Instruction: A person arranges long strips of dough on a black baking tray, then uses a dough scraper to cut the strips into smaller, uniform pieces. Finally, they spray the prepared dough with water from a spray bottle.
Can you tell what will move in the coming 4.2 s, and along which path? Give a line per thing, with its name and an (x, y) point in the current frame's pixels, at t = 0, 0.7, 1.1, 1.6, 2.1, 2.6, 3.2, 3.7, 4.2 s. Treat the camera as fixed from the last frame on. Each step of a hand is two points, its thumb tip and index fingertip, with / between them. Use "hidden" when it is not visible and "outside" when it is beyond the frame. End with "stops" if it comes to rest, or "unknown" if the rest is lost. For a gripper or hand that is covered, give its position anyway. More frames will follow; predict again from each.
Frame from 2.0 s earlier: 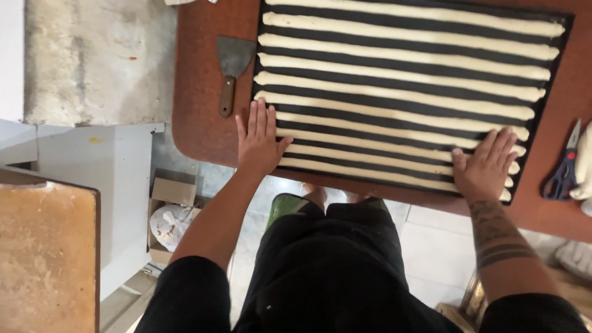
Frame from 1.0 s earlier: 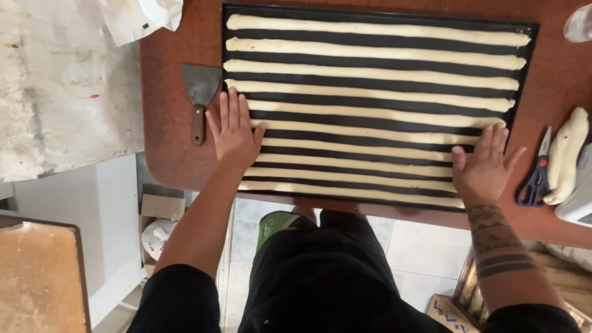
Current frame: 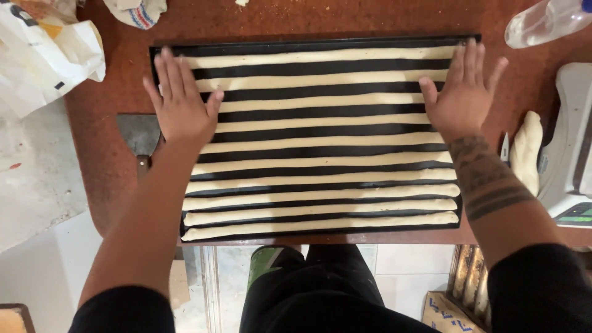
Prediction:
left hand: (220, 87)/(181, 56) (293, 92)/(279, 49) (256, 106)/(239, 65) (299, 183)/(298, 151) (291, 194)/(282, 159) (245, 183)/(234, 153) (233, 209)/(221, 176) (227, 211)/(215, 179) (211, 248)/(206, 234)
right hand: (424, 75)/(456, 48) (317, 88)/(337, 38) (334, 92)/(356, 46) (289, 176)/(305, 136) (321, 174)/(349, 135) (388, 151)/(426, 124) (394, 176)/(429, 153) (357, 195)/(382, 161) (401, 231)/(416, 213)

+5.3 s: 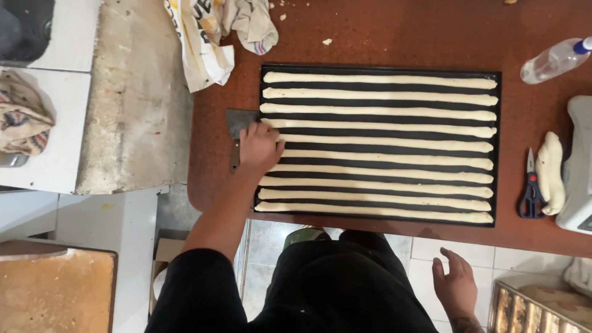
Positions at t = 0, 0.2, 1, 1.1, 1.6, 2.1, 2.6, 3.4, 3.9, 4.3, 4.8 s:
metal dough scraper with wooden handle: (237, 137) (237, 137) (237, 137) (237, 137) (236, 138) (288, 163) (316, 206) (297, 203) (291, 200) stops
black baking tray: (377, 145) (377, 145) (363, 145) (362, 147) (390, 153) stops
left hand: (282, 142)/(277, 136) (287, 132)/(284, 120) (271, 172)/(258, 165) (271, 175)/(260, 167) (239, 162)/(218, 158) (281, 191)/(271, 182) (237, 162)/(223, 145) stops
right hand: (437, 263)/(441, 251) (440, 261)/(442, 251) (486, 198)/(487, 204) (492, 200)/(488, 201) (517, 194)/(507, 207) (318, 195)/(320, 163) (312, 205)/(311, 198) (293, 204)/(295, 203) (289, 200)/(290, 201) stops

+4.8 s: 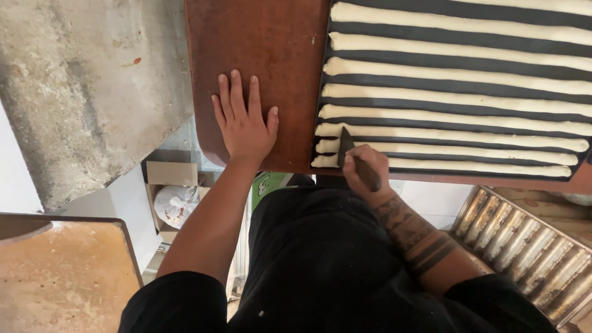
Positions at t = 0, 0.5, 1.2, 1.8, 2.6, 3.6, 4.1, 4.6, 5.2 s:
metal dough scraper with wooden handle: (354, 158) (369, 135) (381, 108) (372, 61) (386, 0) (442, 85) (385, 166) (381, 161) (392, 116)
right hand: (348, 157)/(350, 157) (363, 128)/(365, 126) (370, 104)/(373, 100) (369, 62)/(366, 59) (386, 6)/outside (473, 75)/(474, 83) (373, 165)/(377, 163) (371, 158)/(375, 155) (387, 119)/(388, 115)

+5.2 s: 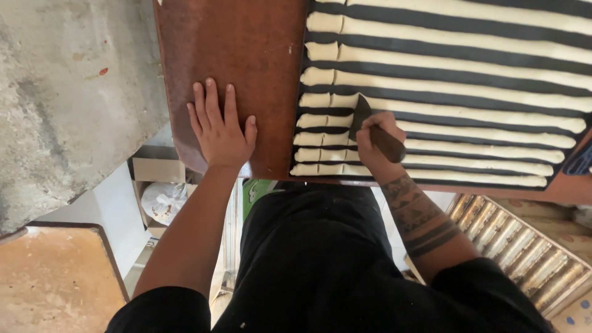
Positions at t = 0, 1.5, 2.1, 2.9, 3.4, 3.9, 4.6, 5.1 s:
metal dough scraper with wooden handle: (371, 130) (402, 33) outside (393, 179) (386, 172) (411, 138) (435, 95) (425, 60)
right hand: (367, 130)/(368, 128) (395, 27)/(396, 22) outside (386, 174)/(391, 174) (379, 169)/(384, 167) (406, 134)/(406, 132) (428, 89)/(429, 87) (419, 57)/(421, 55)

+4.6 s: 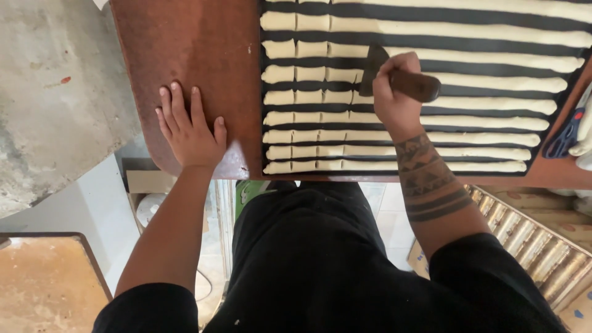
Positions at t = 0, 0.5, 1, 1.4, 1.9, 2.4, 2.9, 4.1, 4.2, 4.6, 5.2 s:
metal dough scraper with wooden handle: (390, 79) (377, 45) outside (403, 53) (423, 119) (389, 166) (387, 160) (419, 90) (414, 78) (409, 65) (418, 17)
left hand: (217, 114)/(196, 89) (219, 114)/(196, 88) (218, 112)/(196, 87) (219, 112)/(197, 86) (223, 115)/(197, 89) (235, 116)/(201, 96) stops
right hand: (383, 73)/(383, 71) (371, 43)/(372, 40) outside outside (419, 111)/(417, 108) (381, 162)/(384, 162) (381, 158)/(382, 158) (414, 84)/(414, 83) (410, 75)/(409, 73) (402, 63)/(402, 60) (413, 15)/(415, 12)

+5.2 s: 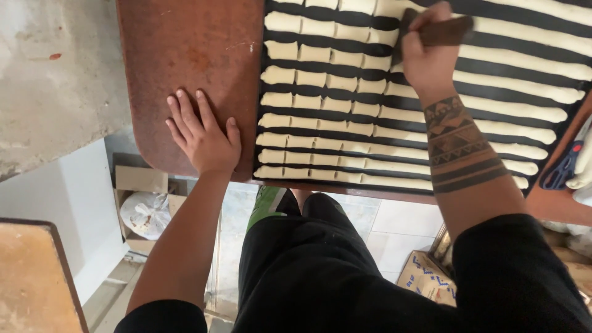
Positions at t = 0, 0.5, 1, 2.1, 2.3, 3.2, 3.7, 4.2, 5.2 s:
metal dough scraper with wooden handle: (421, 35) outside (504, 32) (400, 177) (423, 171) (446, 112) (433, 82) (465, 33) outside
right hand: (416, 33)/(418, 31) outside (500, 33)/(504, 27) (397, 172)/(396, 163) (413, 167)/(411, 158) (440, 106)/(440, 99) (434, 80)/(434, 74) (462, 30)/(462, 23) outside

